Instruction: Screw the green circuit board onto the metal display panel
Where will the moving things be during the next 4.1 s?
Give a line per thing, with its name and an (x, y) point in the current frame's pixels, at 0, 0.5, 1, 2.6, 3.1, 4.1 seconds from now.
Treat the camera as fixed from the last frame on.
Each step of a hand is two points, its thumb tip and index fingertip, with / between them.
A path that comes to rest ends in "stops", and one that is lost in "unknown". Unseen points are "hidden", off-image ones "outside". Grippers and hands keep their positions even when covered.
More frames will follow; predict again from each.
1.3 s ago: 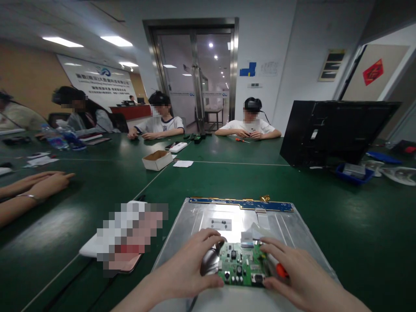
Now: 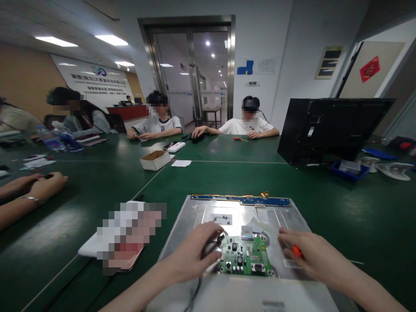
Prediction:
orange and black screwdriver: (294, 251) (274, 217) (279, 227) hidden (252, 209) hidden
left hand: (220, 253)/(225, 235) (224, 209)/(226, 210) (226, 221)/(231, 214) (215, 222)/(217, 223) (223, 234)/(224, 238) (224, 235)/(226, 238)
right hand: (287, 251)/(274, 238) (274, 193)/(264, 208) (275, 205)/(273, 220) unknown

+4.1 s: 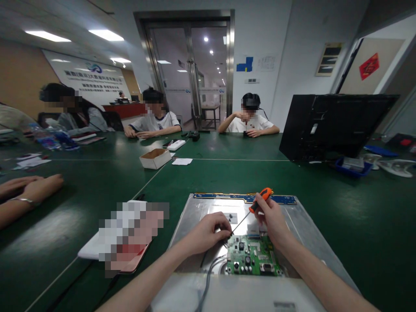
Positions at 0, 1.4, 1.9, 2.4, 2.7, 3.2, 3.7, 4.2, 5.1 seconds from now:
orange and black screwdriver: hidden (241, 211) (228, 206) (231, 209) (230, 209) (233, 211) stops

